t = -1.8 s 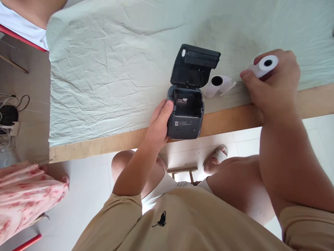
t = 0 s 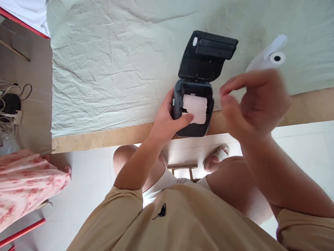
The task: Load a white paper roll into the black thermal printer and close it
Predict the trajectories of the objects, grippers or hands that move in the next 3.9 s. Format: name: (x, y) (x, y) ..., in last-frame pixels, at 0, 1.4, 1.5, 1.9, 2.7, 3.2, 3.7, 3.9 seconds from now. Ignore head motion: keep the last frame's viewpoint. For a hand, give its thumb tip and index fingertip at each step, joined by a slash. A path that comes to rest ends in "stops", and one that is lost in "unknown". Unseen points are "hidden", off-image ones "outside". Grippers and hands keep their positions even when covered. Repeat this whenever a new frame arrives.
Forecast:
thin white paper roll with wide black core: (195, 108) (194, 119) (193, 119) (194, 114) (198, 109) (270, 59) (231, 76) (231, 76)
left hand: (200, 111)/(186, 90) (173, 88)/(185, 95) (172, 89)/(185, 94) (172, 87)/(186, 95) (188, 93)/(194, 97) (183, 89)/(189, 97) (184, 90)/(187, 98) (185, 89)/(186, 98)
right hand: (218, 98)/(217, 93) (204, 103)/(199, 83) (201, 110)/(198, 86) (207, 99)/(212, 84) (199, 106)/(199, 106) (241, 59)/(250, 60) (242, 74)/(253, 51) (251, 74)/(266, 50)

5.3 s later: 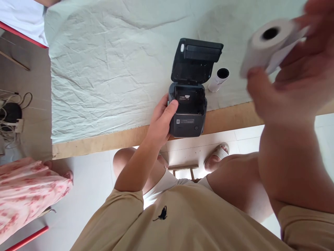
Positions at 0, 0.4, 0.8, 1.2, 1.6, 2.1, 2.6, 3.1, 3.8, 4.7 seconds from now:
thick white paper roll: (267, 47) (188, 101) (186, 110) (191, 122) (187, 122) (187, 119) (185, 119) (189, 106) (294, 43) (254, 65)
left hand: (178, 93)/(182, 98) (179, 95)/(184, 98) (193, 116)/(181, 97) (194, 119)/(179, 92) (187, 104)/(180, 95) (164, 89)/(178, 93) (162, 90)/(172, 104) (171, 92)/(181, 99) (170, 92)/(180, 103) (168, 92)/(179, 100)
right hand: (231, 82)/(253, 33) (203, 97)/(195, 104) (199, 109)/(199, 116) (222, 86)/(228, 100) (188, 108)/(220, 113) (188, 105)/(214, 112) (192, 118)/(216, 108) (208, 86)/(229, 100) (211, 94)/(210, 75) (208, 92)/(204, 71)

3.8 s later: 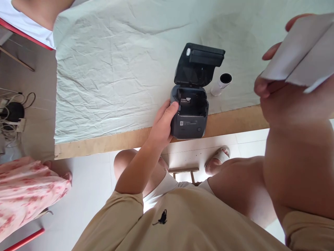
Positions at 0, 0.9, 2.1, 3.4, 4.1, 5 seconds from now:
thick white paper roll: (297, 52) (257, 71) stops
thin white paper roll with wide black core: (221, 84) (218, 84) (190, 107) (191, 123) (190, 116) (227, 86)
left hand: (175, 95)/(183, 106) (173, 95)/(182, 103) (192, 111)/(182, 94) (173, 94)/(184, 94) (167, 91)/(182, 104) (183, 95)/(185, 104)
right hand: (215, 98)/(214, 79) (210, 95)/(207, 76) (190, 118)/(192, 124) (196, 111)/(193, 86) (203, 105)/(204, 97) (218, 90)/(210, 76)

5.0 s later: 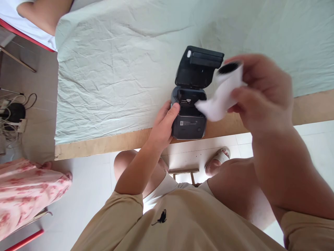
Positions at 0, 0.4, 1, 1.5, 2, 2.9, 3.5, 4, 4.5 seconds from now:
thick white paper roll: (255, 73) (255, 73) (252, 73) (258, 64) (190, 107) (192, 123) (190, 122) (189, 123) (189, 115)
thin white paper roll with wide black core: (225, 89) (217, 88) stops
left hand: (182, 96)/(185, 105) (180, 96)/(184, 104) (180, 95)/(183, 102) (180, 96)/(183, 104) (177, 96)/(183, 108) (194, 124)/(179, 100) (181, 99)/(182, 100) (165, 91)/(179, 99) (162, 88)/(177, 99)
right hand: (217, 91)/(209, 78) (204, 97)/(208, 87) (232, 80)/(250, 57) (236, 82)/(256, 45) (198, 106)/(196, 116) (211, 97)/(226, 113) (189, 111)/(216, 118) (193, 113)/(217, 117) unknown

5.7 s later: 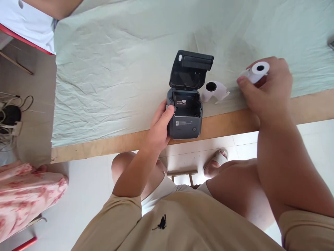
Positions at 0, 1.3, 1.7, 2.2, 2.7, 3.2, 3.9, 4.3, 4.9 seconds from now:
thick white paper roll: (254, 73) (247, 76) stops
thin white paper roll with wide black core: (211, 91) (216, 89) (193, 101) (186, 107) (187, 113) (189, 124) (185, 125) (182, 125) (188, 112)
left hand: (174, 99)/(177, 99) (175, 100)/(181, 101) (179, 103)/(179, 99) (177, 103)/(182, 101) (190, 119)/(173, 93) (186, 117)/(175, 96) (163, 96)/(179, 103) (163, 94)/(176, 107) (183, 106)/(184, 107)
right hand: (235, 82)/(241, 74) (212, 99)/(214, 73) (195, 107)/(188, 101) (193, 107)/(188, 113) (205, 99)/(212, 76) (194, 111)/(193, 87) (194, 113)/(191, 90) (190, 118)/(190, 100) (200, 99)/(192, 104)

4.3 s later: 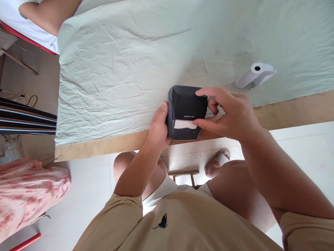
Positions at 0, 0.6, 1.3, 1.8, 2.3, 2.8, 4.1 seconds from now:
thick white paper roll: (252, 75) (252, 75) (252, 75) (251, 73) (257, 66) (189, 107) (187, 124)
thin white paper roll with wide black core: (185, 125) (191, 112) (208, 99) (217, 91) stops
left hand: (165, 93)/(178, 107) (186, 105)/(187, 107) (176, 96)/(179, 98) (176, 96)/(179, 99) (178, 98)/(180, 99) (175, 98)/(182, 102) (184, 104)/(181, 100)
right hand: (193, 118)/(194, 100) (204, 99)/(196, 103) unknown

